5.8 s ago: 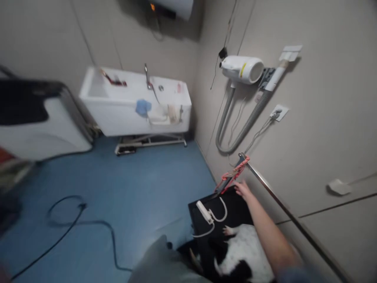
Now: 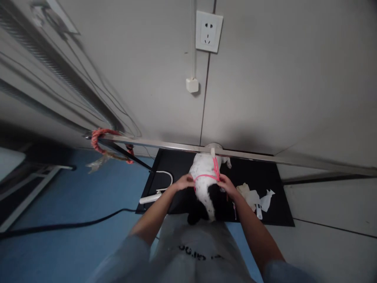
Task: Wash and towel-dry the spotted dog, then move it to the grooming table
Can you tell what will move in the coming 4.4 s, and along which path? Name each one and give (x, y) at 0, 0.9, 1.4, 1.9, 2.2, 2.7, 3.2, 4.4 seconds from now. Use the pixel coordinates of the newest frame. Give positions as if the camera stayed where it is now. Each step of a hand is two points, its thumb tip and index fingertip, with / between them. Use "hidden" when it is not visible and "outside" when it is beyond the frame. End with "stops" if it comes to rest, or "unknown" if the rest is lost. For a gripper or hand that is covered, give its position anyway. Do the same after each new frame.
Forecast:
black cable: (100, 220) (100, 220) outside outside outside outside outside hidden
pink grooming leash: (216, 175) (217, 194) (215, 197) hidden hidden hidden hidden hidden
left hand: (196, 182)/(192, 177) outside outside outside unknown
right hand: (214, 177)/(215, 174) (210, 209)/(219, 195) outside outside unknown

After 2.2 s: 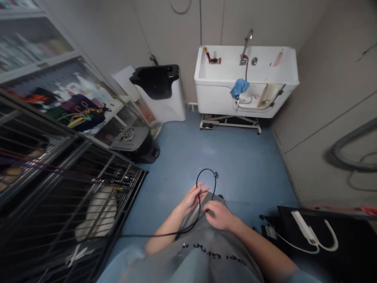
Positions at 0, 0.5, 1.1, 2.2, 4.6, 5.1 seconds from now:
black cable: (199, 197) (184, 170) (189, 149) (147, 93) (152, 98) (154, 107)
left hand: (203, 187)/(205, 186) (179, 153)/(180, 155) (182, 131)/(183, 134) (127, 58)/(131, 62) unknown
right hand: (207, 214)/(201, 211) (199, 160)/(199, 161) (185, 136)/(178, 132) (163, 104)/(159, 102) (124, 55)/(114, 55) (135, 77)/(133, 78)

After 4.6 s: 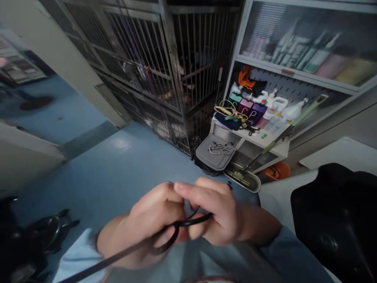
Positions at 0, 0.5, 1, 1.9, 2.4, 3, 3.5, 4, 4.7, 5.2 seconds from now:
black cable: (180, 224) (161, 215) (137, 193) (140, 191) (129, 213) (125, 197) (122, 184) (115, 182) (123, 181) (114, 179)
right hand: (186, 237)/(171, 193) (173, 219)/(171, 210) (194, 195)/(191, 201) (166, 198)/(164, 180) (149, 210)/(162, 206) (155, 216)/(179, 206) (163, 187)/(181, 188) (132, 188)/(142, 179) (125, 193)/(99, 192) (138, 192)/(142, 192)

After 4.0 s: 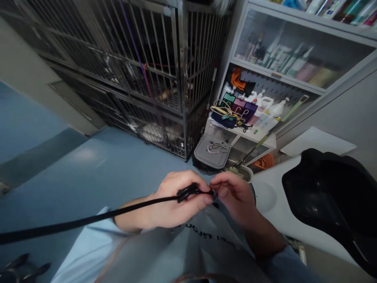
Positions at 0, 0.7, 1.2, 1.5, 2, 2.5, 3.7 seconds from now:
black cable: (188, 193) (205, 190) (197, 189) (195, 194) (205, 195) (205, 193) (208, 194)
left hand: (212, 194)/(204, 195) (216, 212)/(222, 159) (210, 203)/(220, 166) (215, 208)/(214, 193) (216, 212)/(219, 155) (216, 208)/(216, 182) (209, 207)/(221, 168)
right hand: (219, 194)/(210, 185) (209, 201)/(211, 203) (234, 196)/(240, 194) (211, 209)/(212, 213) (206, 212)/(206, 181) (222, 204)/(219, 198) (202, 204)/(206, 204)

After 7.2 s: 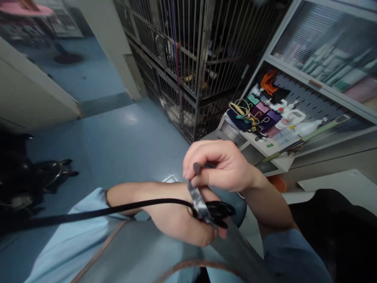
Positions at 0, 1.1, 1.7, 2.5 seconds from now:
black cable: (211, 212) (209, 214) (210, 212) (212, 193)
right hand: (180, 191)/(189, 194) (212, 210)/(210, 207) (218, 234)/(218, 226) (219, 206)/(219, 210)

